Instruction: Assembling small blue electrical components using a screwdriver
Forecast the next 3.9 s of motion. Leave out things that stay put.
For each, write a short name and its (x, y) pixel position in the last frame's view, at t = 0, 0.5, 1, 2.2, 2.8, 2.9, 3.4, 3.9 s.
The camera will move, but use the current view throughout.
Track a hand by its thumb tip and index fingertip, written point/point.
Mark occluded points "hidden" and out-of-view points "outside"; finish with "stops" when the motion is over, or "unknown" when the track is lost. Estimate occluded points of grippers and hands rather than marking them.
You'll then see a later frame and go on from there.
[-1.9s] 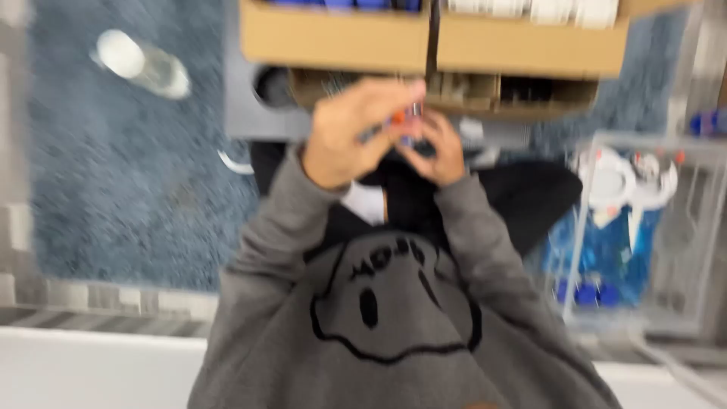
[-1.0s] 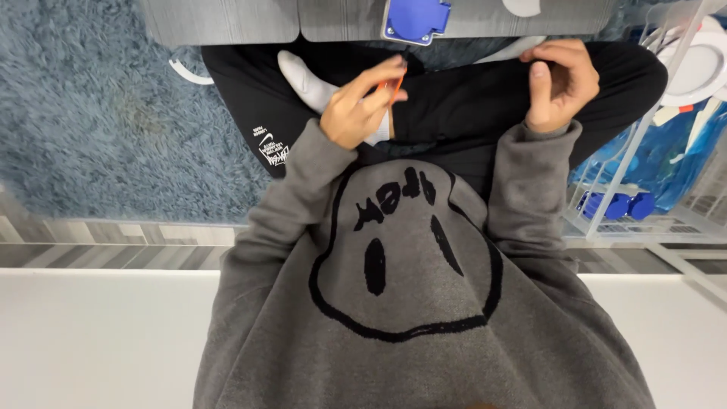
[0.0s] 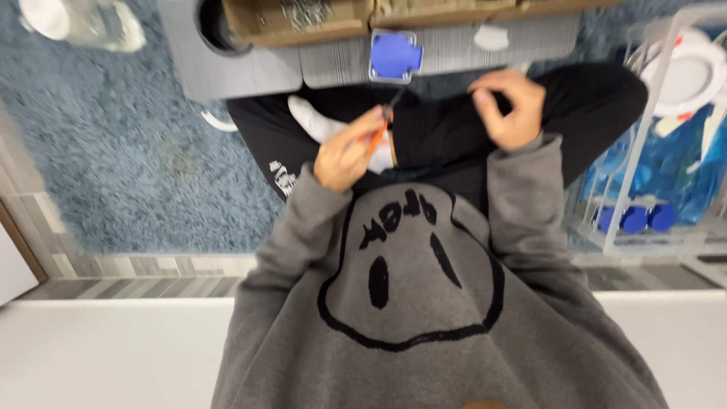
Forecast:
orange-handled screwdriver: (382, 127) (359, 143) (359, 140) (350, 138) (321, 140) (316, 138) (319, 141) (350, 118)
left hand: (380, 138)/(380, 122) (362, 159)/(333, 149) (358, 154)/(326, 142) (352, 154)/(319, 144) (327, 159)/(283, 147) (323, 156)/(277, 144) (326, 159)/(278, 147) (356, 135)/(319, 115)
right hand: (478, 87)/(473, 90) (426, 119)/(416, 108) (423, 109)/(416, 89) (418, 96)/(413, 84) (444, 81)/(450, 80) (455, 76)/(467, 75) (419, 99)/(429, 91) (417, 131)/(424, 124)

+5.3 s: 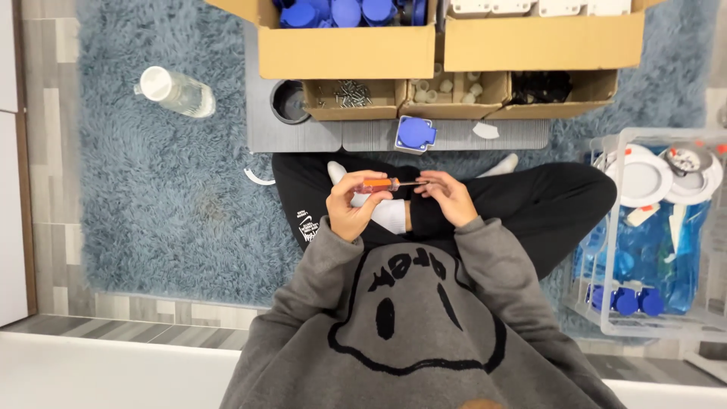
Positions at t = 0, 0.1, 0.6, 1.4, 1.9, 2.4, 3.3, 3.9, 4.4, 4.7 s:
orange-handled screwdriver: (389, 184) (383, 186) (370, 194) (370, 192) (369, 195) (326, 169) (382, 101) (395, 79) (398, 87) (394, 92)
small metal screw: hidden hidden (431, 188) (432, 187) (436, 190) (362, 163) hidden hidden hidden hidden
left hand: (389, 192)/(363, 176) (387, 193)/(360, 177) (369, 201)/(336, 184) (370, 200)/(331, 184) (366, 206)/(326, 190) (335, 180)/(292, 162) (403, 105)/(383, 95) (398, 81)/(411, 52) (420, 86)/(409, 48) (390, 86)/(405, 51)
right hand: (428, 186)/(422, 173) (429, 183)/(424, 174) (434, 187)/(435, 176) (439, 190)/(440, 181) (443, 192)/(445, 184) (397, 159)/(401, 149) (406, 153)/(417, 159) stops

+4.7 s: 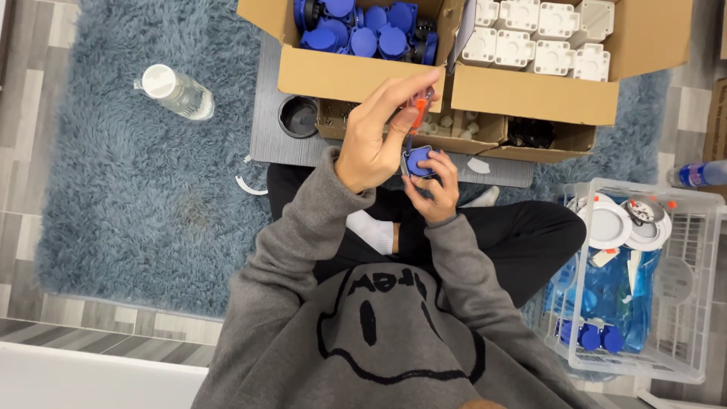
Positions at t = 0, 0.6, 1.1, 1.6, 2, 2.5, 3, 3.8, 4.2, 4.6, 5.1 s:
orange-handled screwdriver: (417, 112) (427, 112) (421, 119) (419, 121) (423, 114) (418, 114) (418, 119) (420, 123) (422, 124) (424, 117) (424, 126)
left hand: (414, 107)/(433, 77) (435, 116)/(448, 81) (425, 111)/(448, 81) (417, 112)/(445, 84) (430, 120)/(442, 84) (434, 119)/(433, 75) (439, 124)/(435, 80) (414, 117)/(438, 85) (421, 120)/(437, 86) (435, 124)/(435, 85) (420, 120)/(440, 88)

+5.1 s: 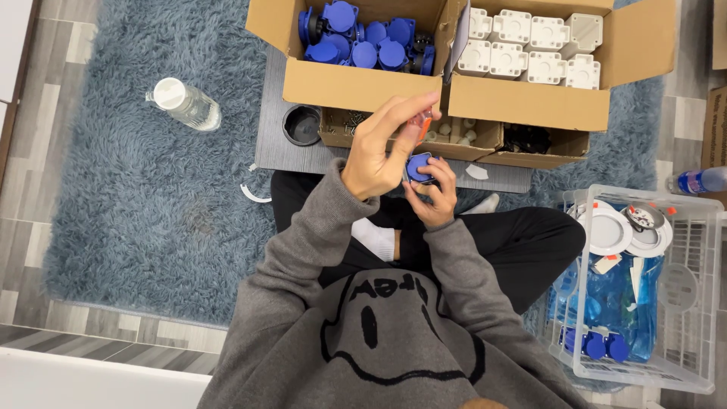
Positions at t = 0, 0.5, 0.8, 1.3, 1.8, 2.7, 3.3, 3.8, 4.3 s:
left hand: (417, 125)/(435, 94) (421, 125)/(438, 96) (436, 134)/(433, 97) (419, 125)/(439, 98) (428, 127)/(440, 97) (427, 130)/(439, 100) (420, 131)/(439, 99) (431, 130)/(431, 93) (441, 136)/(437, 102)

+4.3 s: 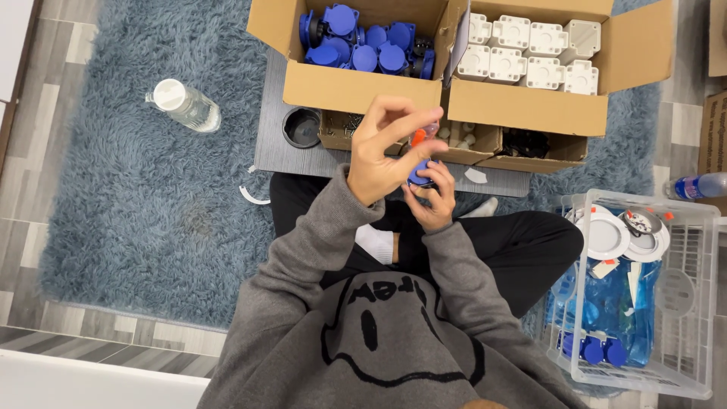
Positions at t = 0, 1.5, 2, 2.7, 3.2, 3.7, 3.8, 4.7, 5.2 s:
orange-handled screwdriver: (421, 135) (415, 137) (419, 134) (423, 131) (432, 127) (432, 164) (429, 197) hidden hidden
blue-lidded socket with white base: (420, 174) (416, 171) (419, 172) (424, 172) (425, 171) (428, 167) (418, 172) (421, 176) (412, 201)
left hand: (442, 141)/(438, 107) (414, 130)/(439, 105) (421, 134)/(425, 109) (410, 128)/(429, 114) (426, 130)/(443, 104) (432, 176)/(441, 145) (427, 197)/(439, 180) (402, 201)/(401, 202) (386, 197)/(404, 189)
right hand: (403, 184)/(410, 186) (402, 185)/(409, 186) (406, 187)/(414, 193) (410, 187)/(417, 193) (408, 187)/(415, 191) (411, 196)/(421, 189) (408, 197)/(414, 188) (409, 187)/(433, 159) (402, 211)/(423, 178)

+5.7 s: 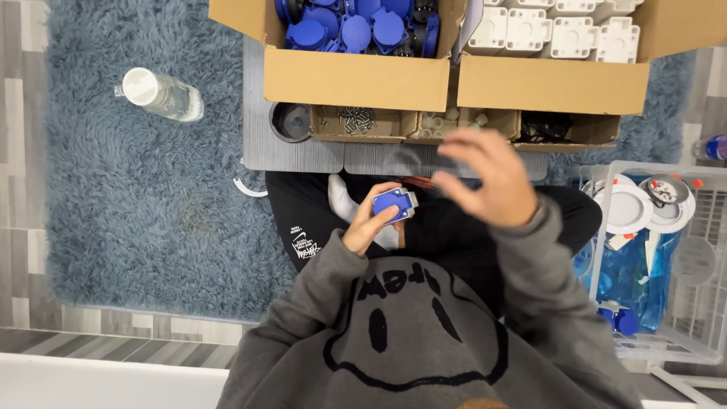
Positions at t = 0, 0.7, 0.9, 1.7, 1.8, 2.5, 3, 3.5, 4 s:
blue-lidded socket with white base: (393, 206) (391, 210) (391, 209) (388, 204) (388, 202) (396, 207) (401, 211) (408, 218) (414, 223)
small white plastic threaded cap: hidden hidden hidden (487, 139) (490, 160) (427, 203) (426, 207) (427, 210) hidden
left hand: (396, 208)/(399, 184) (394, 211)/(397, 187) (395, 211)/(398, 187) (391, 208)/(394, 182) (388, 206)/(392, 179) (400, 211)/(401, 181) (405, 215)/(408, 187) (418, 229)/(411, 196) (429, 237)/(424, 204)
right hand: (434, 173)/(438, 148) (434, 112)/(457, 143) (436, 116)/(458, 143) (474, 144)/(490, 140) (478, 166)/(500, 157) (423, 207)/(428, 195) (428, 213)/(426, 204) (429, 212)/(426, 204) (433, 200)/(423, 209)

